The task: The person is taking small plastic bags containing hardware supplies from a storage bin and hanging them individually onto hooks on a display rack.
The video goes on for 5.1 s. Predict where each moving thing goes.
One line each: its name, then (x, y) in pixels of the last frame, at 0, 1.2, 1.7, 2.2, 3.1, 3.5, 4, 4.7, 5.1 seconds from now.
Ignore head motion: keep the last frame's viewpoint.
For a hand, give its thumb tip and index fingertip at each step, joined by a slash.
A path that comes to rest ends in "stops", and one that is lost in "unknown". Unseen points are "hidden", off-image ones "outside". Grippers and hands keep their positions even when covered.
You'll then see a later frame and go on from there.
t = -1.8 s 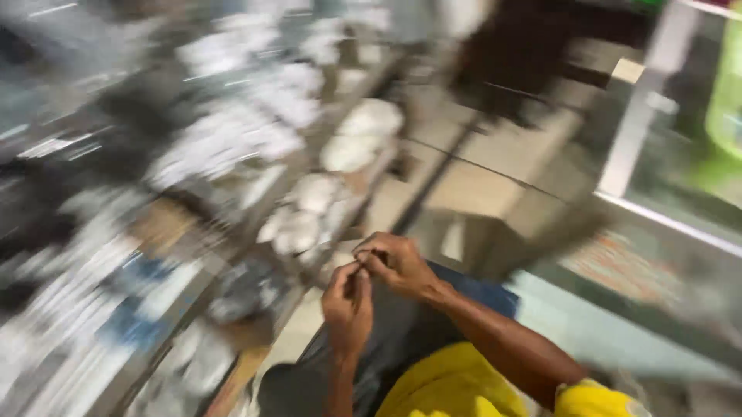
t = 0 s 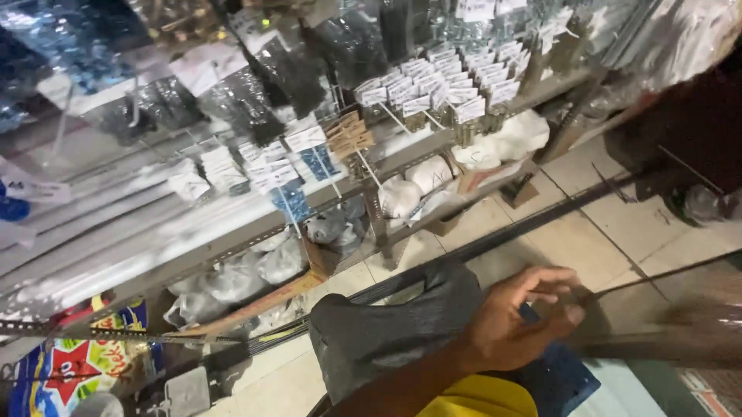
hardware bag with brown label: hidden (391, 219) (379, 204) (386, 200) (361, 181) (350, 168) (347, 160) (344, 152) (351, 152)
left hand: (575, 314)/(575, 277) (378, 214)/(381, 219) (369, 198)/(368, 202) (372, 194)/(371, 196) (353, 184)/(349, 178) (357, 195)/(347, 173) (359, 186)/(338, 152) (357, 188)/(334, 153) (378, 210)/(348, 187)
right hand: (647, 281)/(640, 281) (408, 207)/(406, 209) (393, 192)/(394, 195) (394, 184)/(398, 191) (371, 162)/(373, 171) (362, 148)/(363, 152) (357, 139)/(358, 140) (359, 135)/(358, 131) (372, 157)/(369, 142)

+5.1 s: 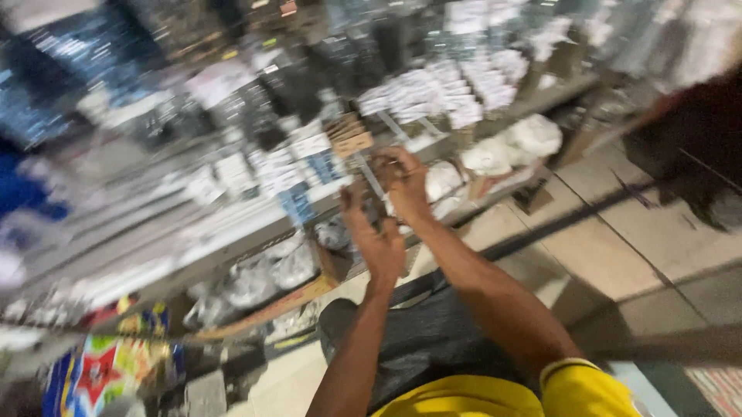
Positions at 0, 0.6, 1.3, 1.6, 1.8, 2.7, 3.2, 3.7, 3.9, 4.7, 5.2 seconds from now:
hardware bag with brown label: hidden hidden hidden outside outside outside outside outside outside (693, 299) (462, 253)
left hand: (384, 214)/(356, 192) (537, 251)/(539, 238) (696, 316)/(715, 307) (683, 307)/(700, 302) (680, 308)/(692, 305) (664, 315)/(674, 314) (648, 329)/(661, 325) (618, 328)/(629, 324) (618, 331)/(625, 326) (642, 324)/(651, 294) (458, 259)/(457, 251)
right hand: (379, 164)/(376, 150) (579, 237)/(572, 226) outside outside outside outside outside outside outside unknown

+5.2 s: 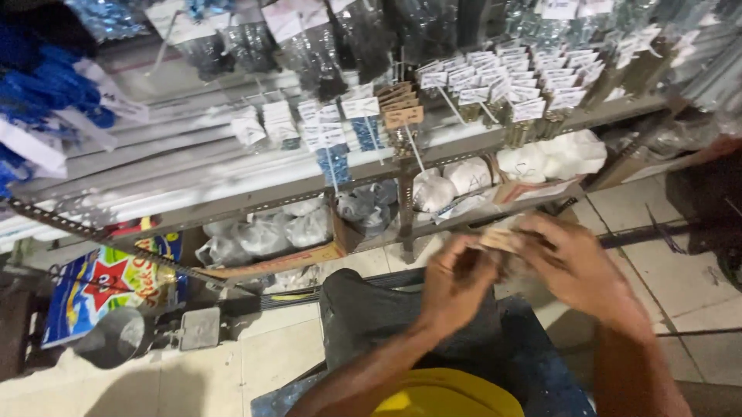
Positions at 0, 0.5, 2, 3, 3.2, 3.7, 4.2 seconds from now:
hardware bag with brown label: (501, 251) (429, 201) (419, 182) (397, 144) stops
left hand: (498, 256)/(499, 248) (418, 186)/(425, 205) (410, 169)/(413, 179) (393, 178)/(387, 160) (392, 183)/(385, 164) (391, 182)/(384, 173) (391, 205)/(389, 196)
right hand: (524, 248)/(515, 244) (441, 190)/(439, 196) (430, 169)/(422, 172) (413, 128)/(414, 125) (417, 131)/(418, 128) (428, 144)/(428, 137) (424, 191)/(422, 185)

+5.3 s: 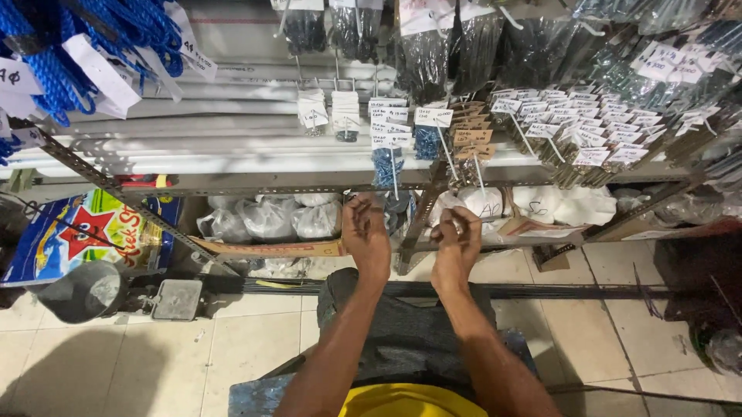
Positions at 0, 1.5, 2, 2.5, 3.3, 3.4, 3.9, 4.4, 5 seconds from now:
blue screw bag with white label: (388, 160) (388, 160) (394, 163) (398, 214) (402, 235) (406, 243) (574, 304) outside outside
left hand: (374, 204)/(367, 195) (374, 193)/(371, 187) (380, 164)/(378, 154) (379, 207)/(383, 209) (385, 222)/(385, 224) (391, 233)/(389, 234) (421, 248)/(426, 242) outside outside
right hand: (445, 216)/(454, 209) (416, 206)/(422, 186) (399, 183)/(404, 160) (408, 219)/(403, 214) (415, 235)/(413, 231) (419, 239)/(417, 235) (603, 306)/(601, 317) outside outside

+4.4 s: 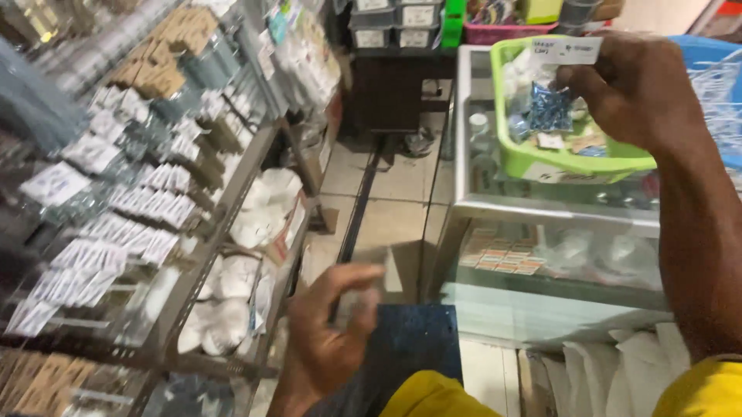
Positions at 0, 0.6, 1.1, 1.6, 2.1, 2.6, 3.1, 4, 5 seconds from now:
blue screw bag with white label: (554, 90) (552, 127) (542, 110) hidden hidden hidden hidden hidden hidden
blue screw bag with white label: outside outside outside outside outside outside outside outside (565, 126)
left hand: (372, 291)/(380, 274) (522, 191)/(544, 148) (494, 225)/(506, 183) outside outside outside outside outside (391, 353)/(390, 333)
right hand: (561, 76)/(565, 73) (567, 120)/(555, 110) (569, 88)/(576, 95) (377, 278)/(368, 275) outside outside outside outside (564, 115)/(560, 108)

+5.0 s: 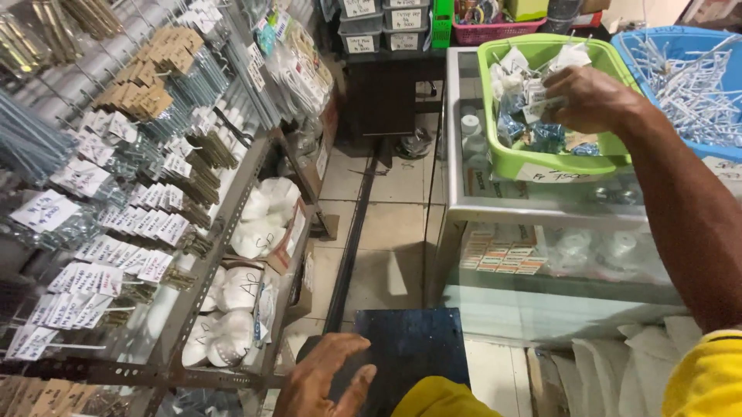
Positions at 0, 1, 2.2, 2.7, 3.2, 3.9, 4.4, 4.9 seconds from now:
blue screw bag with white label: (545, 127) (519, 127) (529, 133) hidden hidden hidden hidden hidden
left hand: (372, 364)/(372, 343) (519, 124)/(520, 113) (515, 118)/(517, 111) (486, 139)/(483, 143) (312, 372)/(303, 353) outside outside outside
right hand: (542, 117)/(539, 110) (533, 110)/(534, 116) (568, 120)/(559, 128) (521, 115)/(509, 100) (407, 263)/(378, 253) outside outside outside

